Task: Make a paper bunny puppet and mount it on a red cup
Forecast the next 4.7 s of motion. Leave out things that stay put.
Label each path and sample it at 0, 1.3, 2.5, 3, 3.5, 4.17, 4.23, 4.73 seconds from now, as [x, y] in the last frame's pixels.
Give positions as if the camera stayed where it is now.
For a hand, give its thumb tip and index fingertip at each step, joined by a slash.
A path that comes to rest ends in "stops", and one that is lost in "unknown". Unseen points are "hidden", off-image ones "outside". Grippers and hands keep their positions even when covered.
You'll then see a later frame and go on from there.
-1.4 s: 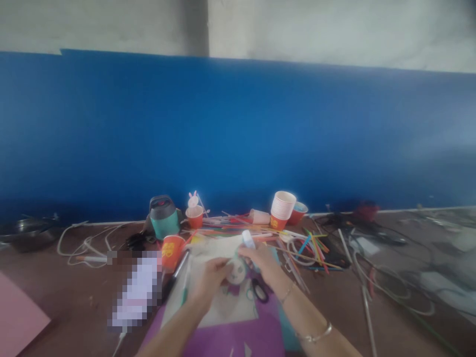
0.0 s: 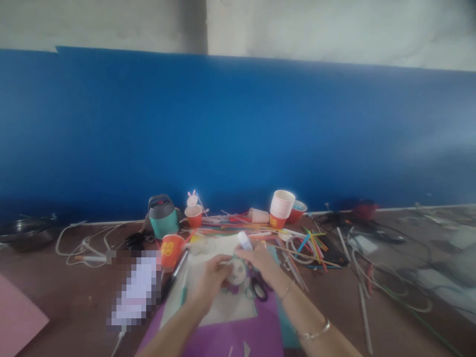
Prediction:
white and blue glue stick: [245, 243] [239, 245] [243, 245] [241, 246] [247, 245] [234, 258] [229, 260] [225, 265]
round white paper bunny head: [237, 271] [233, 271] [230, 263] [228, 266] [237, 263] hidden hidden hidden
small teal paper cutout: [231, 260] hidden [223, 252] [223, 254] hidden hidden hidden hidden
left hand: [236, 264]/[233, 260] [231, 258]/[230, 266] [227, 255]/[228, 252] [228, 256]/[229, 261] [221, 259]/[220, 264] [211, 272]/[215, 267] [208, 271]/[213, 263] [207, 264]/[211, 259]
right hand: [237, 252]/[237, 253] [231, 254]/[231, 254] [236, 254]/[237, 252] [234, 256]/[235, 255] [243, 255]/[242, 252] [231, 271]/[230, 268] [229, 274]/[227, 271] [227, 279]/[224, 275]

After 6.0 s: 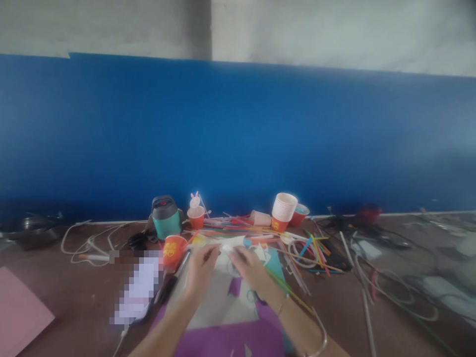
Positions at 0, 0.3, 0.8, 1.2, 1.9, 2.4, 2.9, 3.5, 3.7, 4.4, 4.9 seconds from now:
white and blue glue stick: [234, 253] [234, 254] [234, 254] [235, 255] [233, 251] [230, 252] [229, 252] [229, 252] [240, 248] [237, 255] [247, 247]
small teal paper cutout: [222, 248] hidden hidden hidden hidden hidden hidden hidden hidden hidden [230, 258]
left hand: [218, 249]/[222, 247] [221, 252]/[226, 250] [220, 256]/[226, 253] [220, 255]/[227, 253] [222, 253]/[227, 251] [224, 253]/[228, 252] [222, 250]/[226, 250] [222, 252]/[225, 251] [224, 252]/[227, 252] [228, 260]/[234, 264] [230, 256]/[230, 261]
right hand: [229, 251]/[230, 262] [229, 253]/[229, 262] [228, 253]/[233, 267] [228, 252]/[233, 268] [232, 245]/[235, 266] [230, 248]/[234, 268] [229, 250]/[233, 269] [230, 250]/[234, 267] [235, 246]/[237, 259] [235, 260]/[233, 260] [235, 259]/[239, 256]

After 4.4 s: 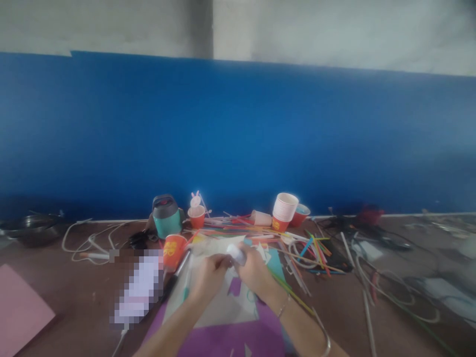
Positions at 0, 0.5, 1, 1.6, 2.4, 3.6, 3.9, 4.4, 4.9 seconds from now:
white and blue glue stick: [237, 255] [247, 247] [244, 249] [245, 247] [232, 257] [233, 258] [234, 256] [233, 260] [233, 260]
small teal paper cutout: hidden [230, 258] [232, 254] [227, 253] [221, 253] stops
left hand: [228, 259]/[234, 264] [230, 256]/[230, 260] [230, 259]/[231, 262] [229, 256]/[230, 261] [219, 249]/[219, 255] stops

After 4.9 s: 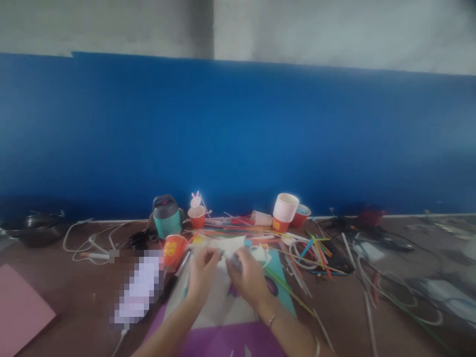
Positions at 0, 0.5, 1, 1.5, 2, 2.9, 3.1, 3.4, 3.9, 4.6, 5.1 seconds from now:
white and blue glue stick: [234, 261] [234, 259] [232, 262] [233, 262] [247, 247] [257, 247] [257, 247] [261, 244] [260, 247] stops
round white paper bunny head: hidden hidden hidden hidden [234, 267] [235, 267] [236, 266] [240, 261] stops
small teal paper cutout: [223, 254] [223, 254] [222, 254] [223, 254] hidden hidden hidden [233, 258] stops
left hand: [220, 251]/[221, 256] [221, 252]/[221, 257] [220, 251]/[220, 256] [221, 251]/[221, 257] [223, 254]/[225, 260] [231, 279]/[226, 268] [229, 270]/[226, 267] [239, 259]/[229, 264] stops
right hand: [228, 259]/[232, 263] [228, 258]/[232, 261] [227, 261]/[231, 264] [228, 260]/[232, 264] [236, 253]/[238, 252] [246, 255]/[249, 249] [246, 253]/[250, 248] [248, 245]/[252, 242] [246, 246]/[249, 245] stops

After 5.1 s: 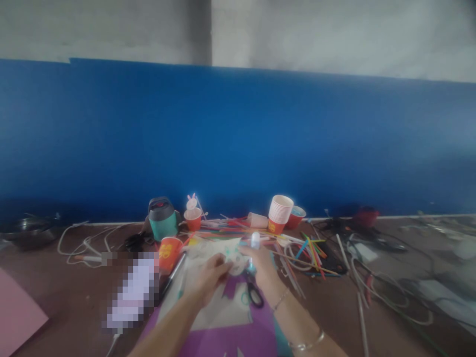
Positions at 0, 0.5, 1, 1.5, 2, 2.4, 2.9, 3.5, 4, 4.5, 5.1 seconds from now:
right hand: [239, 247]/[244, 247] [239, 247]/[243, 247] [239, 247]/[244, 248] [238, 246]/[244, 247] [237, 246]/[243, 246] [238, 248]/[243, 247] [237, 254]/[238, 250] [235, 250]/[241, 250] [233, 248]/[242, 253] [233, 251]/[237, 251] [233, 255]/[237, 255]

